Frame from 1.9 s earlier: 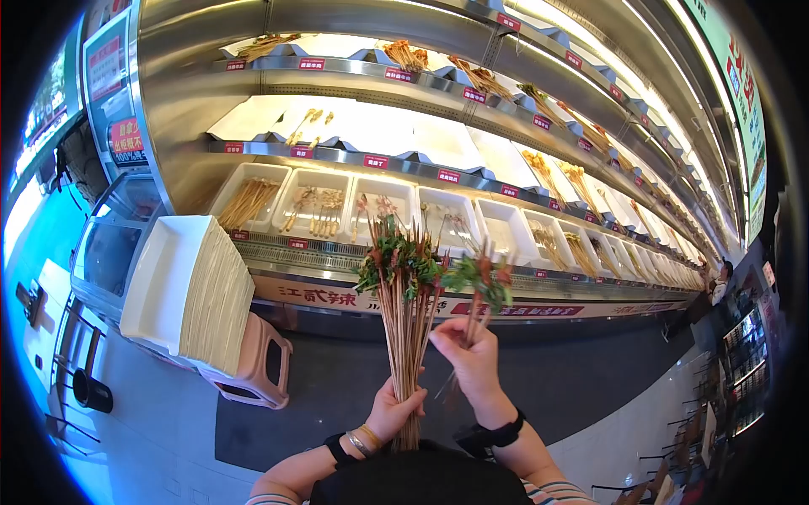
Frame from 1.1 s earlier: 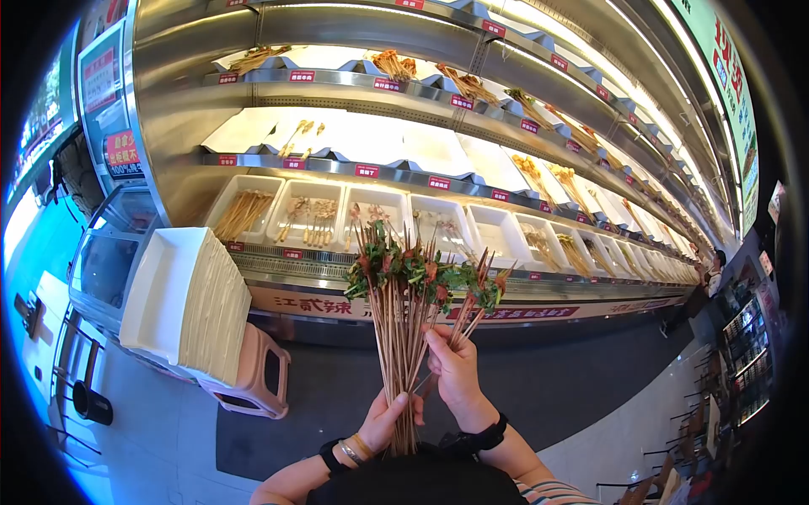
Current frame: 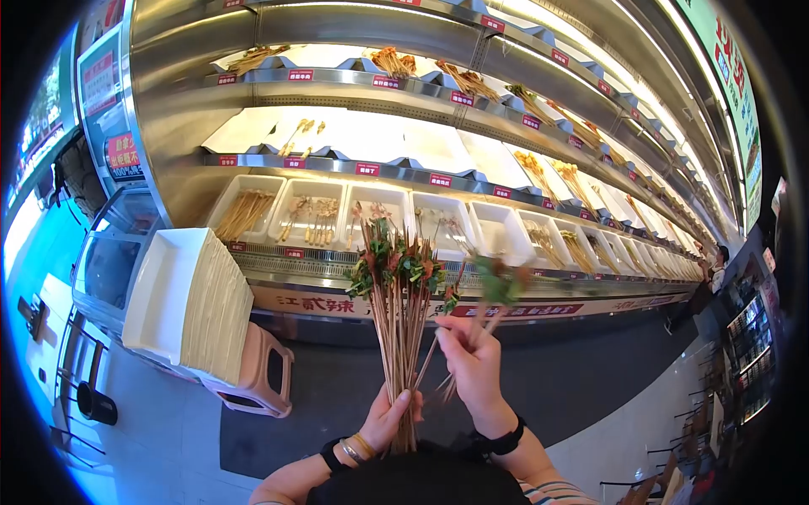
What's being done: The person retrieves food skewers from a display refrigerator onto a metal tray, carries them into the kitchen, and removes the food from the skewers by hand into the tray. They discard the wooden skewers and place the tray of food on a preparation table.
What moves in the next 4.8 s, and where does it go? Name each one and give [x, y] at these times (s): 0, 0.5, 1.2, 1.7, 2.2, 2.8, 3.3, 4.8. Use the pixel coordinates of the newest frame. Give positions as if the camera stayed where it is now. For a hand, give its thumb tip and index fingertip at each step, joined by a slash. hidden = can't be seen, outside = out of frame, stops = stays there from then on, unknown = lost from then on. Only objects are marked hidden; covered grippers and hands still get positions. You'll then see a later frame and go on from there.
bunch of meat and herb skewers: [399, 326] [401, 324] [404, 327] [404, 329] [395, 330] [390, 330] [395, 320] [420, 336]
bunch of meat and herb skewers: [480, 322] [484, 297] [459, 314] [471, 321] [485, 323] [487, 342] [515, 319] [487, 326]
left hand: [407, 391]/[414, 377] [415, 399]/[411, 383] [423, 397]/[413, 380] [412, 397]/[410, 378] [422, 401]/[405, 380] [409, 393]/[412, 387] [410, 386]/[397, 376] [431, 404]/[422, 390]
right hand: [438, 333]/[442, 323] [458, 295]/[460, 289] [420, 324]/[430, 304] [434, 329]/[427, 318] [453, 328]/[442, 321] [462, 338]/[449, 345] [476, 317]/[480, 309] [454, 325]/[457, 319]

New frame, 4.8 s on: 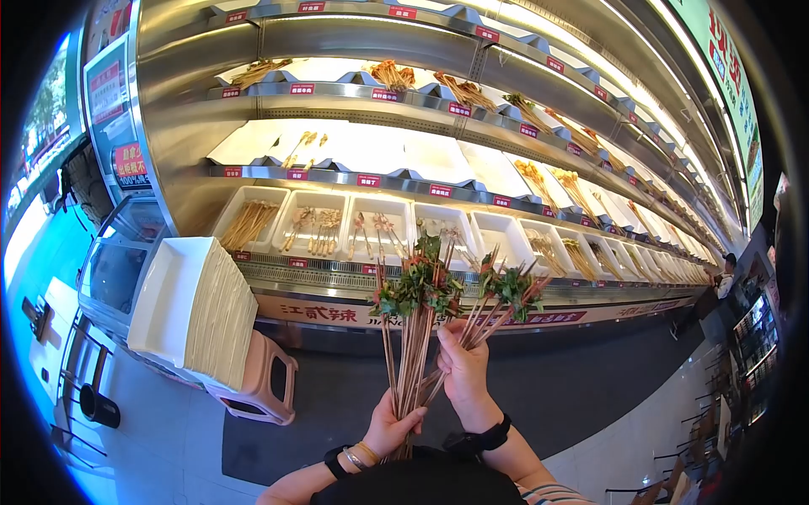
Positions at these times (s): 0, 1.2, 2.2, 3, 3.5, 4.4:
bunch of meat and herb skewers: [415, 341] [412, 342] [423, 345] [425, 348] [394, 347] [375, 347]
bunch of meat and herb skewers: [478, 331] [476, 334] [487, 339] [485, 353] [596, 345] [427, 344]
left hand: [425, 408]/[417, 394] [413, 402]/[414, 393] [407, 396]/[418, 393] [417, 402]/[422, 396] [404, 400]/[407, 397] [388, 390]/[384, 387]
right hand: [445, 329]/[449, 323] [444, 336]/[442, 328] [457, 343]/[452, 337] [456, 344]/[442, 345] [620, 314]/[602, 313] [400, 347]/[411, 353]

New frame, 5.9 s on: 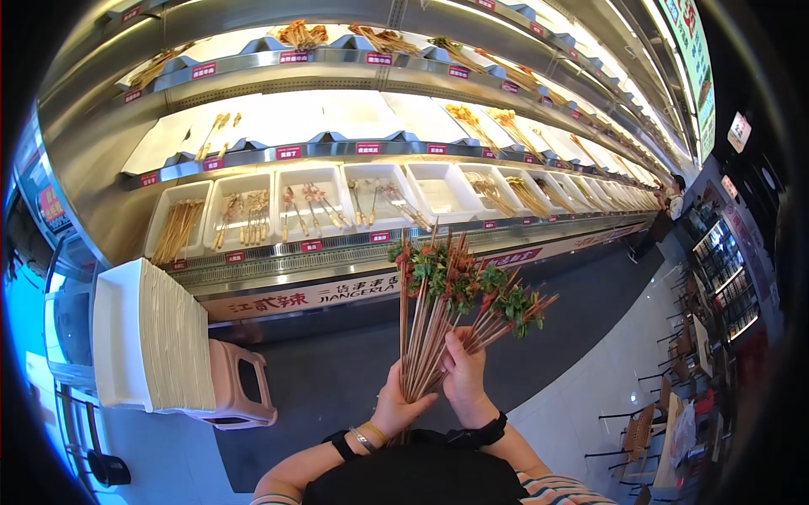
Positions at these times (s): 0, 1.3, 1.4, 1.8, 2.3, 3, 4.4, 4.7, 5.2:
bunch of meat and herb skewers: [426, 331] [409, 332] [403, 332] [396, 331] [381, 333] [385, 336] [384, 337] [384, 335] [371, 339]
bunch of meat and herb skewers: [480, 336] [474, 316] [463, 318] [448, 318] [448, 319] [457, 323] [477, 320] [451, 317] [455, 322]
left hand: [433, 391]/[410, 356] [399, 379]/[419, 370] [405, 378]/[418, 369] [397, 370]/[413, 378] [380, 369]/[419, 375] [378, 373]/[417, 369] [374, 374]/[406, 365] [381, 373]/[411, 365] [368, 371]/[400, 363]
right hand: [449, 333]/[459, 337] [437, 319]/[452, 308] [427, 317]/[445, 306] [410, 321]/[416, 303] [420, 324]/[419, 310] [425, 327]/[422, 314] [448, 315]/[445, 308] [414, 319]/[415, 313] [425, 320]/[427, 313]

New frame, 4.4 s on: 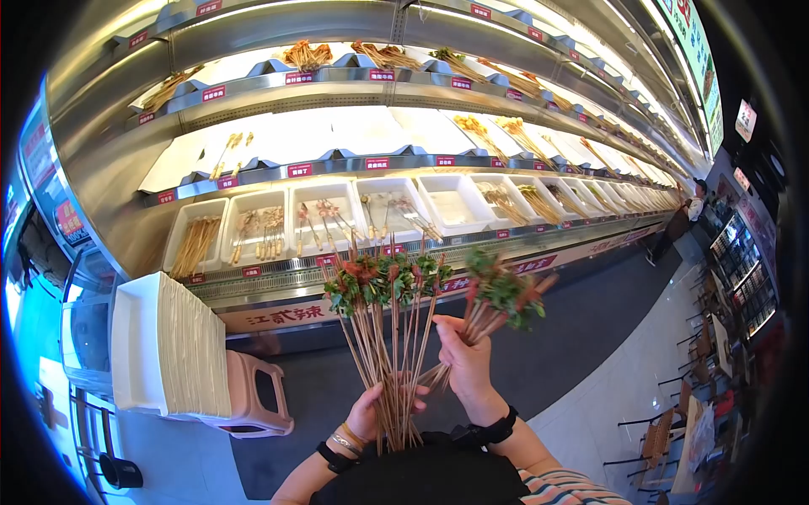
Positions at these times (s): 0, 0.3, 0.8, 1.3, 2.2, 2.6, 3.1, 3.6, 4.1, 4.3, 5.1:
bunch of meat and herb skewers: [388, 346] [388, 344] [376, 347] [385, 344] [374, 346] [369, 347] [362, 344] [370, 343] [379, 348] [371, 347] [364, 346]
bunch of meat and herb skewers: [475, 328] [451, 326] [455, 330] [447, 330] [449, 330] [450, 330] [495, 329] [442, 316] [418, 319] [428, 321] [446, 332]
left hand: [378, 381]/[410, 372] [384, 380]/[415, 373] [372, 378]/[404, 371] [388, 385]/[415, 370] [373, 378]/[399, 368] [371, 374]/[394, 364] [368, 378]/[394, 373] [372, 386]/[400, 367] [379, 393]/[399, 371] [368, 387]/[388, 365] [372, 382]/[388, 369]
right hand: [446, 324]/[444, 317] [415, 328]/[417, 322] [425, 329]/[427, 322] [413, 329]/[416, 323] [429, 328]/[421, 325] [435, 325]/[420, 324] [482, 315]/[471, 331] [407, 326]/[401, 321] [385, 324]/[395, 316] [394, 328]/[400, 321] [416, 335]/[411, 338]

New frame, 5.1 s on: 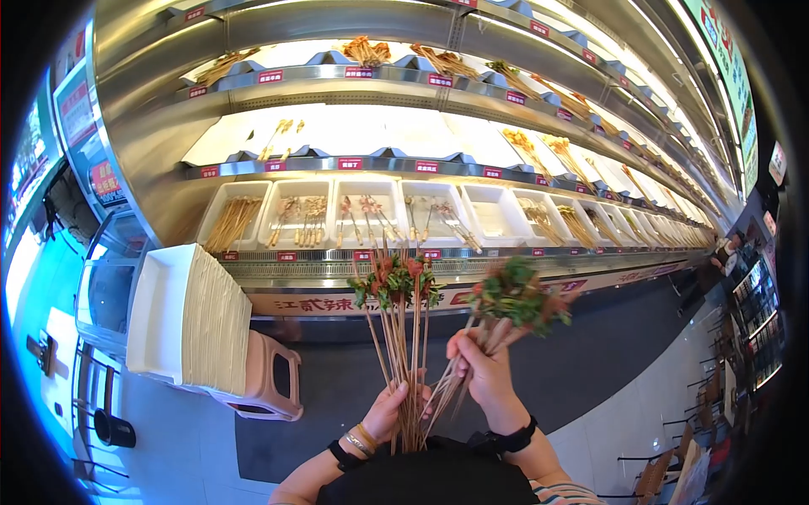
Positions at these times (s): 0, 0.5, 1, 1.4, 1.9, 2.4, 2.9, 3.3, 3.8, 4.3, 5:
bunch of meat and herb skewers: [401, 343] [406, 339] [404, 343] [396, 343] [407, 337] [382, 326] [349, 348] [327, 347] [328, 287] [263, 61] [287, 52]
bunch of meat and herb skewers: [488, 338] [556, 327] [472, 328] [528, 321] [487, 335] [530, 341] [523, 350] [507, 353] [504, 304] [506, 254] [492, 239]
left hand: [403, 380]/[420, 368] [418, 387]/[427, 369] [419, 392]/[423, 380] [400, 385]/[420, 365] [416, 388]/[421, 367] [358, 373]/[352, 344] [314, 381]/[336, 360] [296, 380]/[297, 351] [342, 348]/[351, 332] [237, 115]/[234, 87] [283, 58]/[281, 60]
right hand: [460, 338]/[454, 340] [533, 309]/[533, 312] [444, 329]/[448, 323] [506, 315]/[502, 306] [453, 332]/[459, 331] [509, 324]/[511, 327] [515, 327]/[514, 333] [511, 327]/[502, 337] [513, 279]/[503, 287] [512, 234]/[503, 248] [499, 212]/[491, 218]

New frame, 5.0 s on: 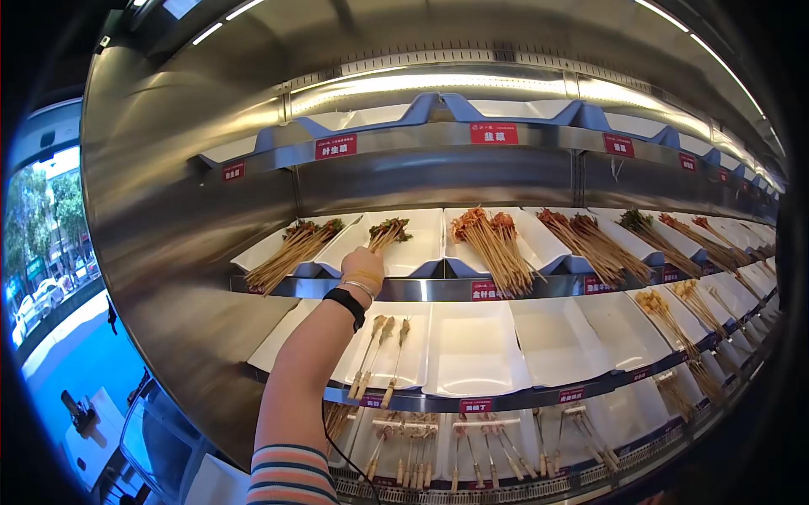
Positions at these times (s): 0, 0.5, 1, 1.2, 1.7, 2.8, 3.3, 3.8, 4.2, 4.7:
bunch of meat and herb skewers: [378, 244] [378, 245] [367, 244] [413, 299] [554, 424] [575, 450] [580, 457] [572, 461] [573, 462] [573, 468]
bunch of meat and herb skewers: [643, 493] [635, 490] [639, 496] outside [662, 503] outside outside outside [630, 495] [618, 487]
left hand: [373, 256]/[371, 256] [374, 267]/[374, 267] [332, 305]/[344, 279] [349, 391]/[363, 368] [482, 493]/[497, 485] outside/[523, 500] outside outside outside outside
right hand: [664, 486]/[654, 497] [649, 467]/[631, 484] [645, 477]/[636, 485] [654, 482]/[644, 491] [663, 483]/[663, 483] [640, 488]/[638, 491] [644, 495]/[641, 496] [637, 491]/[632, 494] [620, 481]/[621, 476] [593, 477]/[602, 468]

